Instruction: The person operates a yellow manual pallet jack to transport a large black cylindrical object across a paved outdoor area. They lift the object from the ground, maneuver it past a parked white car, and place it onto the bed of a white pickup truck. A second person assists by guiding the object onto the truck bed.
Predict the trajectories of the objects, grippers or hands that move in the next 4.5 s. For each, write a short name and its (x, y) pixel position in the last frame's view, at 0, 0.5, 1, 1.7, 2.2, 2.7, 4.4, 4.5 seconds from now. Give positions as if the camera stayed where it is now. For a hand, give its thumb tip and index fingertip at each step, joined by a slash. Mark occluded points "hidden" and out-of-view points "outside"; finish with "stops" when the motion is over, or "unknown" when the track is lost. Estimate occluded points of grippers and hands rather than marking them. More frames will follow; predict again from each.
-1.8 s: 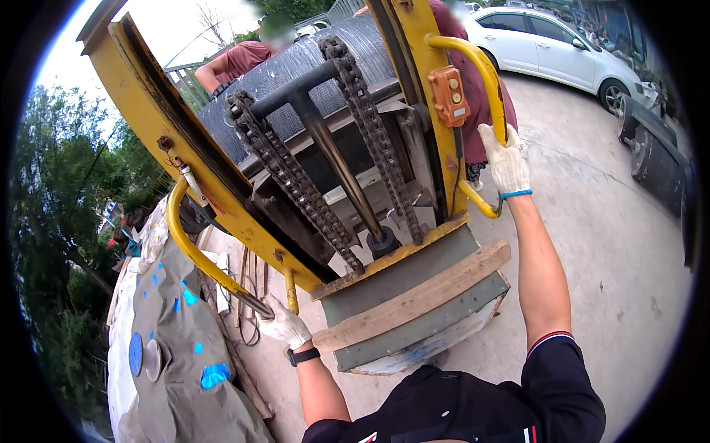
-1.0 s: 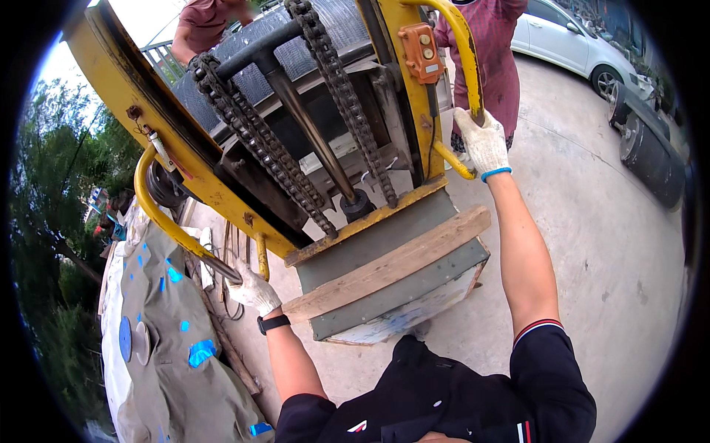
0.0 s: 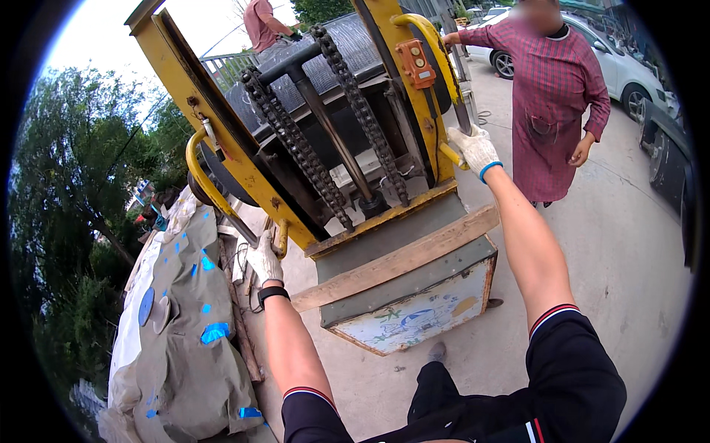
yellow pallet stacker: (366, 194) (370, 183) (373, 182) (372, 189) (353, 188) (347, 196) (355, 174) (354, 176)
large dark gray roller with axle: (311, 80) (331, 58) (367, 60) (385, 60) (311, 66) (246, 149) (320, 68) (318, 66)
right hand: (449, 131)/(454, 135) (448, 130)/(450, 135) (446, 134)/(449, 141) (438, 141)/(444, 145) (447, 136)/(451, 144) (459, 126)/(466, 135) (449, 133)/(453, 140) (449, 132)/(454, 139)

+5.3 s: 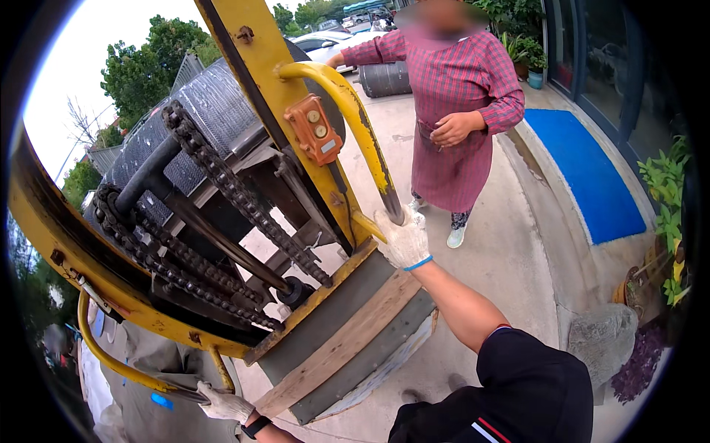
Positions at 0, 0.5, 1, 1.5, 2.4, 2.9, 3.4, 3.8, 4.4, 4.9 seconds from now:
yellow pallet stacker: (283, 285) (269, 286) (261, 271) (266, 271) (262, 269) (259, 273) (260, 278) (266, 273) (256, 297) (262, 304)
large dark gray roller with axle: (200, 131) (175, 169) (184, 143) (205, 149) (208, 166) (198, 170) (200, 171) (207, 138) (183, 192) (192, 216)
left hand: (198, 380)/(207, 382) (201, 373)/(210, 377) (200, 370)/(206, 372) (200, 366)/(197, 364) (190, 363)/(196, 366) (189, 361)/(194, 365) (191, 357)/(197, 362) (189, 354)/(196, 358) (195, 353)/(200, 355) (194, 351)/(198, 354)
right hand: (380, 215)/(386, 219) (399, 210)/(404, 216) (400, 234)/(405, 237) (404, 243)/(407, 246) (415, 249)/(422, 250) (411, 248)/(413, 247) (416, 247)/(417, 246) (349, 143)/(350, 126) (343, 125)/(349, 111) (347, 122)/(352, 107)

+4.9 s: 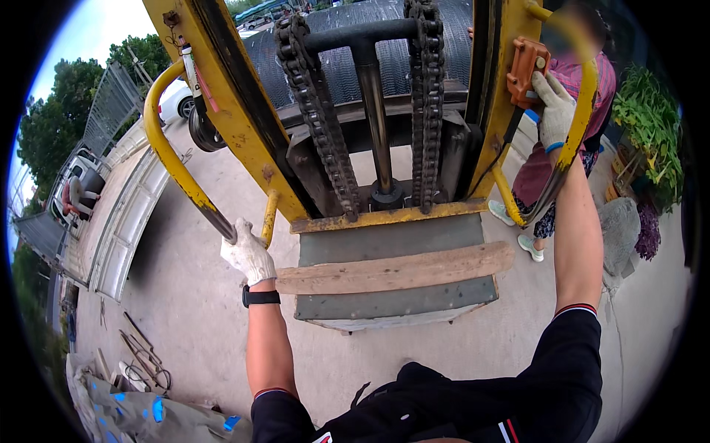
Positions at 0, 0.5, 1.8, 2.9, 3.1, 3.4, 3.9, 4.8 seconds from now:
yellow pallet stacker: (385, 188) (388, 181) (385, 175) (381, 188) (373, 169) (380, 164) (385, 159) (399, 162)
large dark gray roller with axle: (361, 61) (367, 58) (364, 83) (358, 124) (362, 111) (375, 112) (379, 116) (386, 123)
left hand: (241, 221)/(244, 227) (240, 223)/(243, 227) (242, 217)/(245, 224) (258, 205)/(260, 212) (241, 220)/(241, 227) (241, 219)/(242, 226) (237, 220)/(240, 226) (236, 224)/(238, 234)

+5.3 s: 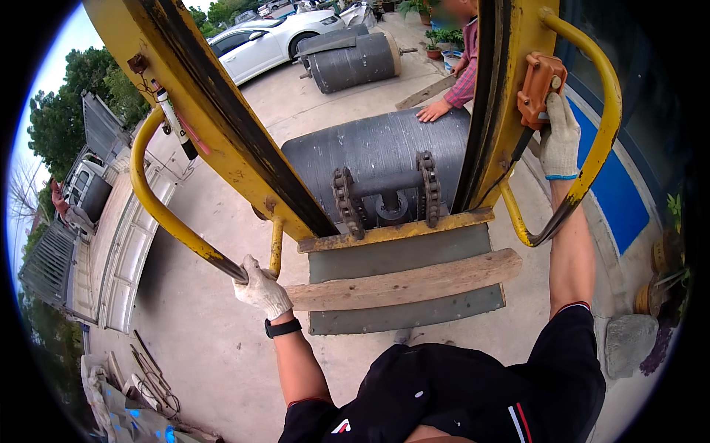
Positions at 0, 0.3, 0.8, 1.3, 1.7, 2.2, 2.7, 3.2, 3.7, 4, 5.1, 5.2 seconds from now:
yellow pallet stacker: (390, 208) (392, 209) (398, 209) (398, 212) (397, 213) (399, 207) (400, 207) (403, 204) (404, 202) (404, 202) (393, 197) (395, 194)
large dark gray roller with axle: (379, 155) (380, 154) (366, 85) stops
right hand: (553, 98)/(546, 89) (553, 100)/(545, 93) (554, 101)/(546, 92) (551, 102)/(545, 91) (550, 104)/(545, 92) (552, 103)/(548, 91) (553, 103)/(546, 92) (556, 84)/(544, 73) (556, 86)/(547, 73) (557, 87)/(548, 73) (560, 90)/(550, 82) (561, 89)/(550, 81)

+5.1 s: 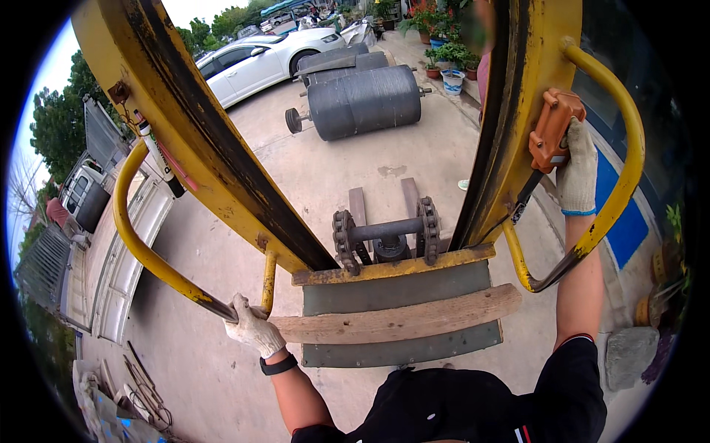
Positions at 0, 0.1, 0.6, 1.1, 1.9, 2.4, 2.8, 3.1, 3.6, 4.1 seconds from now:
yellow pallet stacker: (389, 247) (391, 244) (398, 237) (404, 233) (396, 228) (396, 226) (429, 245) (421, 246) (417, 235) (417, 240)
left hand: (237, 297)/(243, 304) (237, 297)/(242, 305) (237, 300)/(241, 305) (235, 301)/(239, 306) (236, 302)/(239, 308) (235, 302)/(238, 307) (234, 296)/(238, 304) (217, 288)/(220, 295) (221, 290)/(224, 296) (225, 287)/(227, 292)
right hand: (573, 121)/(561, 111) (574, 121)/(561, 110) (578, 122)/(565, 109) (575, 122)/(562, 107) (580, 124)/(568, 109) (578, 126)/(567, 111) (564, 115)/(546, 98) (543, 114)/(531, 96) (547, 108)/(530, 98) (515, 237)/(521, 223)

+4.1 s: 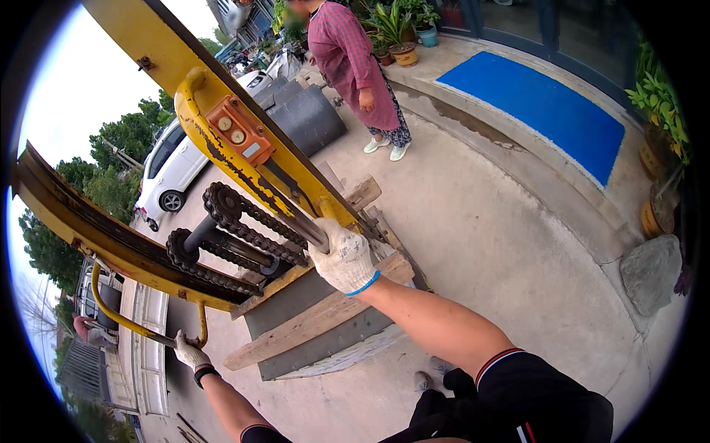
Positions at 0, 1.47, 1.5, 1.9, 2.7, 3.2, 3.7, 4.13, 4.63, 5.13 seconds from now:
yellow pallet stacker: (270, 264) (265, 160) (266, 150) (284, 89) (267, 116) (228, 45) (224, 53) (232, 45) (238, 42) (242, 44)
left hand: (179, 330)/(182, 333) (179, 332)/(181, 334) (174, 316)/(177, 321) (187, 174)/(192, 197) (235, 67)/(238, 92) (255, 69)/(258, 90) (272, 58)/(273, 70) (265, 60)/(267, 63) (261, 61)/(263, 66) (257, 63)/(261, 67)
right hand: (314, 240)/(315, 224) (329, 85)/(325, 79) (329, 80)/(325, 74) (327, 51)/(325, 43) (257, 6)/(247, 13) (234, 25)/(226, 27) (229, 32)/(222, 36) (225, 33)/(218, 37) stops

